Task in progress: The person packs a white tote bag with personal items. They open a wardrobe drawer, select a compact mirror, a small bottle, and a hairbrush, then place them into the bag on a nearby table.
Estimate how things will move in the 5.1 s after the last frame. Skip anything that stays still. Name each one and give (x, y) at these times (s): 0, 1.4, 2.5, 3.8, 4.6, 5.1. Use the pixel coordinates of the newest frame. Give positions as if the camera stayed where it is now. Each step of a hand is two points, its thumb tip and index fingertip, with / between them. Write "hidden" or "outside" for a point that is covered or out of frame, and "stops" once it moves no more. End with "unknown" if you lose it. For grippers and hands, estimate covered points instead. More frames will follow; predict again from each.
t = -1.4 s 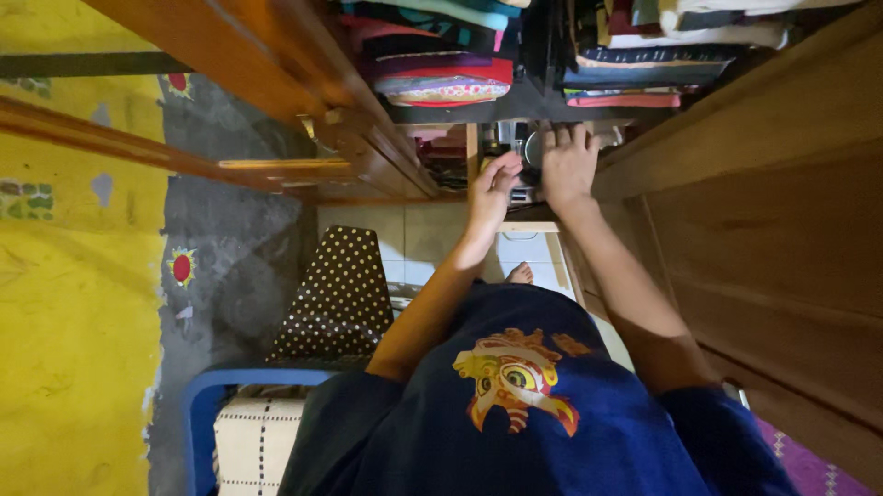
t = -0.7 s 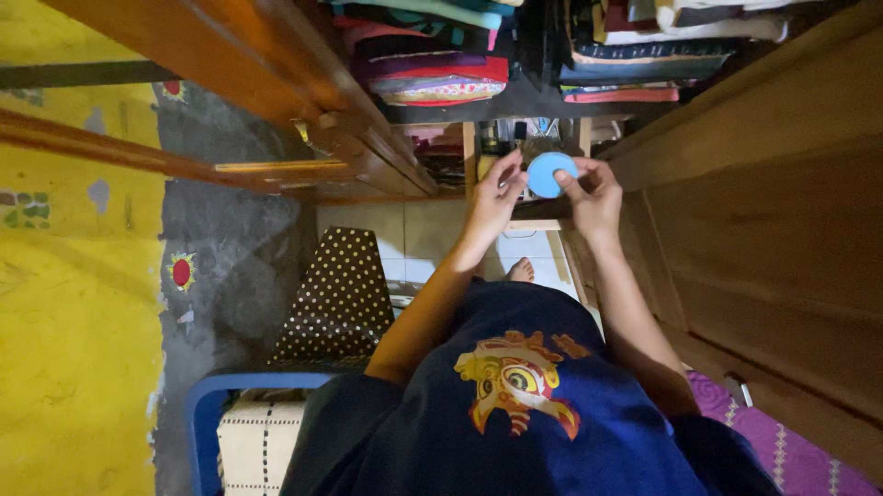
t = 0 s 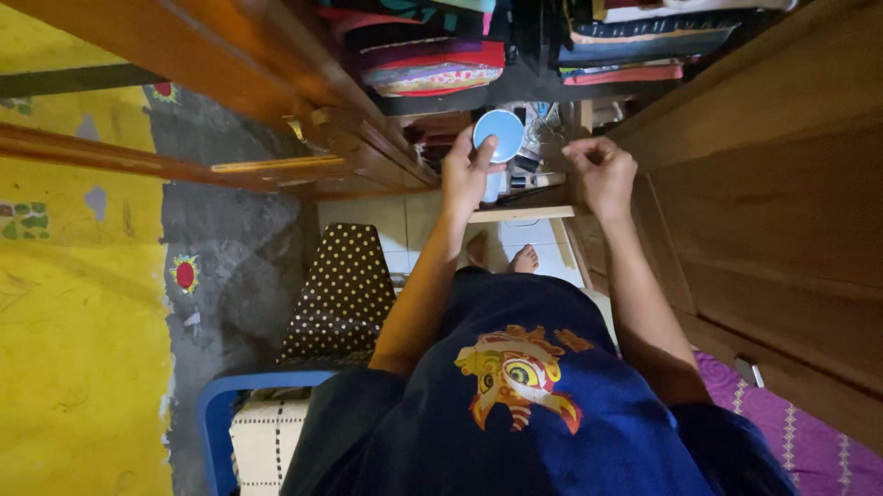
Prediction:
round blue compact mirror: (498, 135) (504, 176) (500, 166) (501, 169) (492, 156) (487, 158)
slim black cosmetic tube: hidden (526, 146) (534, 125) (536, 133) (509, 129) (499, 123)
left hand: (492, 139)/(487, 125) (514, 142)/(513, 140) (501, 134)/(508, 136) (512, 130)/(516, 131) (496, 123)/(495, 111) (493, 124)/(487, 114)
right hand: (572, 150)/(577, 147) (552, 138)/(548, 133) (569, 120)/(575, 104) (552, 145)/(555, 127) (530, 152)/(533, 141) (534, 146)/(530, 139)

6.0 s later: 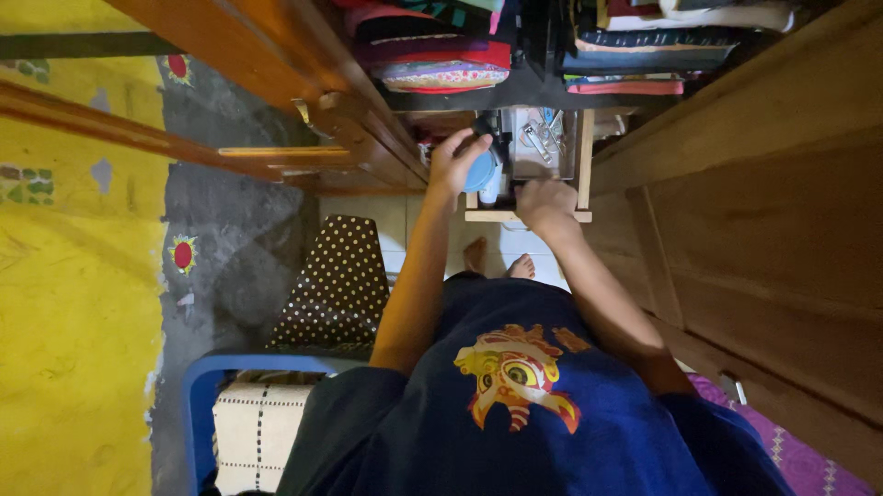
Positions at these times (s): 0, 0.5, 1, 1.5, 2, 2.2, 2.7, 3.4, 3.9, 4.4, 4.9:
round blue compact mirror: (479, 169) (480, 172) (482, 174) (483, 174) (480, 178) (488, 182) (501, 199) (514, 196) (490, 187) (485, 182) (475, 184)
slim black cosmetic tube: (491, 139) (495, 143) (495, 142) (496, 143) (497, 150) (510, 159) (537, 189) (533, 171) (500, 155) (496, 149) (483, 149)
square glass perfume bottle with black cap: hidden hidden hidden (510, 190) (518, 187) (540, 175) (548, 163) (534, 151) (497, 142) (495, 132) (489, 130)
wooden drawer: (528, 169) (528, 169) (528, 169) (528, 169) (528, 169) (528, 169) (528, 169) (528, 169) (528, 169) (529, 164) (523, 149)
left hand: (487, 139)/(485, 134) (489, 142)/(490, 135) (492, 147)/(489, 140) (491, 145)/(486, 139) (491, 148)/(490, 145) (501, 154)/(505, 155) (528, 186)/(537, 172) (531, 171)/(531, 152) (504, 154)/(498, 129) (494, 150)/(487, 129) (484, 154)/(475, 129)
right hand: (517, 188)/(534, 197) (512, 194)/(523, 190) (517, 187)/(532, 188) (517, 184)/(525, 178) (532, 190)/(536, 171) (564, 169)/(563, 150) (561, 156)/(558, 130) (552, 158)/(559, 134) (544, 215)/(542, 191) (540, 218)/(534, 204) (543, 174)/(540, 157)

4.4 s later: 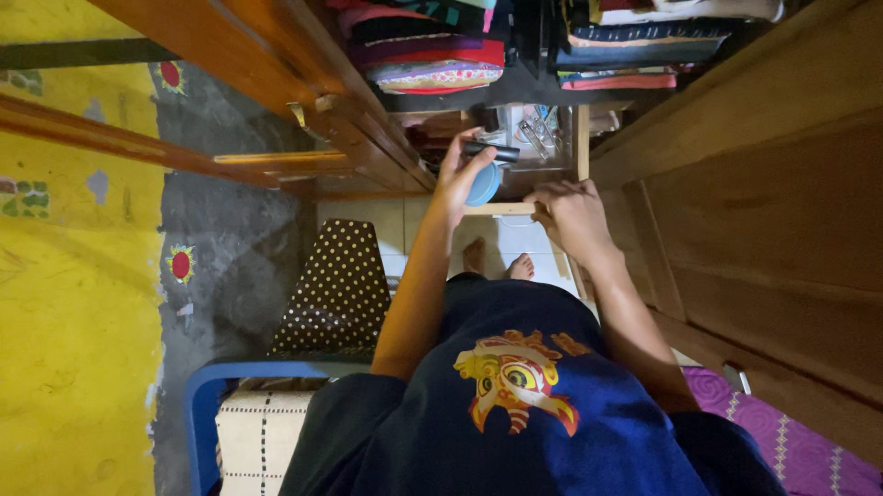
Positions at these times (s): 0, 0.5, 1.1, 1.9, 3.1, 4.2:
round blue compact mirror: (481, 183) (471, 186) (473, 216) (460, 188) (472, 176) (478, 184)
slim black cosmetic tube: (491, 150) (479, 151) (496, 194) (474, 155) (465, 135) (478, 144)
square glass perfume bottle with black cap: (490, 134) (484, 131) (508, 182) (481, 136) (511, 148) (508, 145)
wooden drawer: (526, 164) (519, 149) (520, 134) (522, 144) (527, 151) (527, 151)
left hand: (490, 152)/(482, 131) (480, 155)/(470, 131) (492, 193)/(489, 168) (474, 157)/(473, 140) (484, 137)/(483, 132) (498, 155)/(494, 133)
right hand: (537, 218)/(531, 203) (539, 174)/(535, 157) (533, 161)/(535, 160) (525, 175)/(521, 143) (522, 161)/(527, 133) (519, 154)/(520, 131)

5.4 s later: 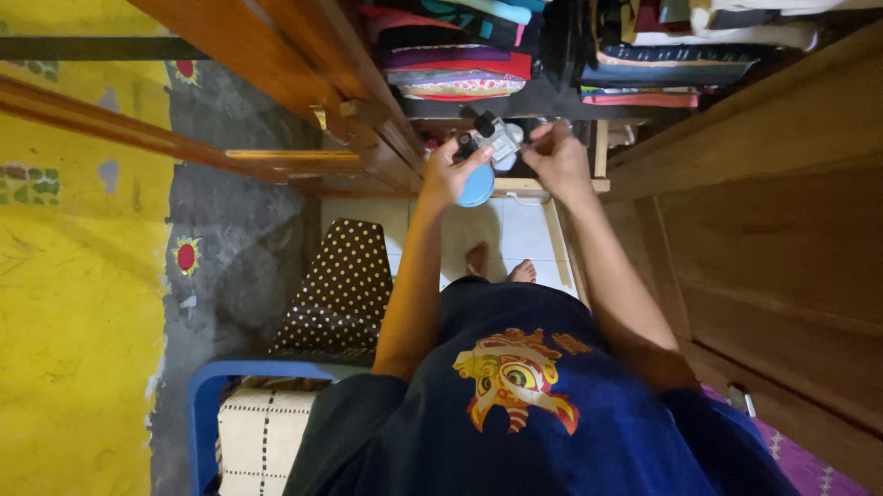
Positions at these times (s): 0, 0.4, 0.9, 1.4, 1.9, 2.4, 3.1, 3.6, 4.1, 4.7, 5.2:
round blue compact mirror: (473, 185) (471, 179) (500, 191) (568, 262) (683, 421) outside outside outside outside outside outside
slim black cosmetic tube: (465, 146) (460, 143) (506, 152) (597, 227) (731, 400) outside outside outside outside outside outside
square glass perfume bottle with black cap: (497, 139) (490, 133) (534, 149) (647, 259) (766, 462) outside outside outside outside outside outside
left hand: (487, 152)/(485, 144) (484, 147)/(481, 137) (523, 164)/(517, 144) (614, 240)/(627, 233) (748, 431)/(750, 422) outside outside outside outside outside outside
right hand: (522, 149)/(538, 134) (497, 149)/(520, 126) (531, 166)/(549, 139) (643, 270)/(651, 251) (753, 468)/(773, 448) outside outside outside outside outside outside

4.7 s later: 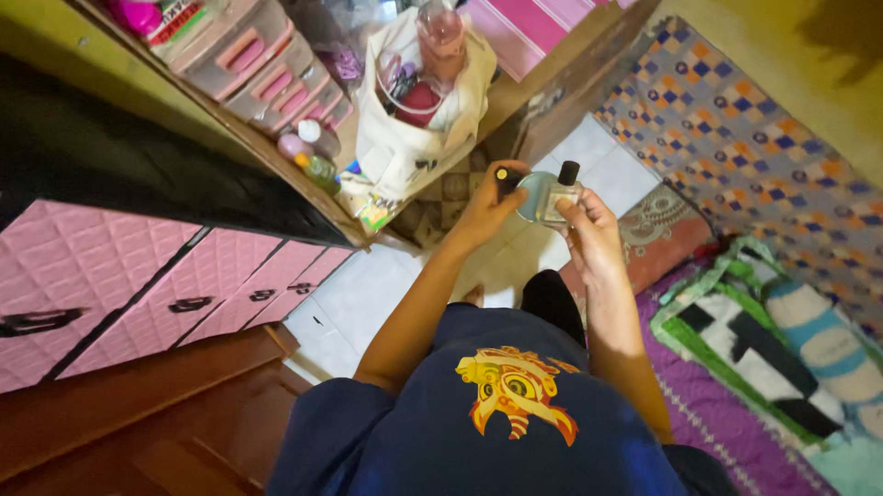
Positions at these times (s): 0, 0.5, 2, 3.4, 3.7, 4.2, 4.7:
round blue compact mirror: (535, 197) (556, 69) outside outside outside hidden hidden
slim black cosmetic tube: (506, 180) (524, 75) (510, 15) (509, 4) (509, 4) hidden hidden
square glass perfume bottle with black cap: (560, 201) (590, 47) outside outside hidden hidden hidden
left hand: (526, 192)/(523, 170) (549, 72)/(534, 67) (523, 8)/(506, 10) (530, 84)/(494, 78) (521, 260)/(484, 274) (492, 442)/(468, 487) outside
right hand: (565, 202)/(560, 190) (594, 57)/(598, 48) outside (522, 81)/(491, 69) (511, 254)/(477, 265) (484, 448)/(462, 477) outside

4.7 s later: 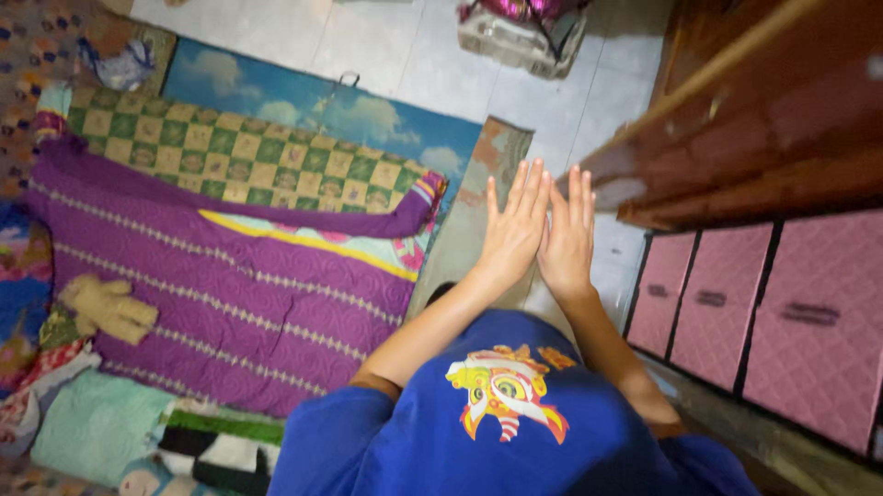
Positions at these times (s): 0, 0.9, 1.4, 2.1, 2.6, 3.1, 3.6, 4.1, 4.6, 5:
wooden drawer: hidden (853, 46) (853, 46) (873, 33) (866, 11) (875, 2) outside stops
left hand: (540, 220)/(543, 173) outside outside outside outside outside outside outside/(843, 2) (840, 24)/(851, 18) outside
right hand: (544, 212)/(550, 176) outside outside (862, 19)/outside (819, 3)/outside (811, 13)/(837, 3) outside outside outside/(858, 11) outside/(861, 9)

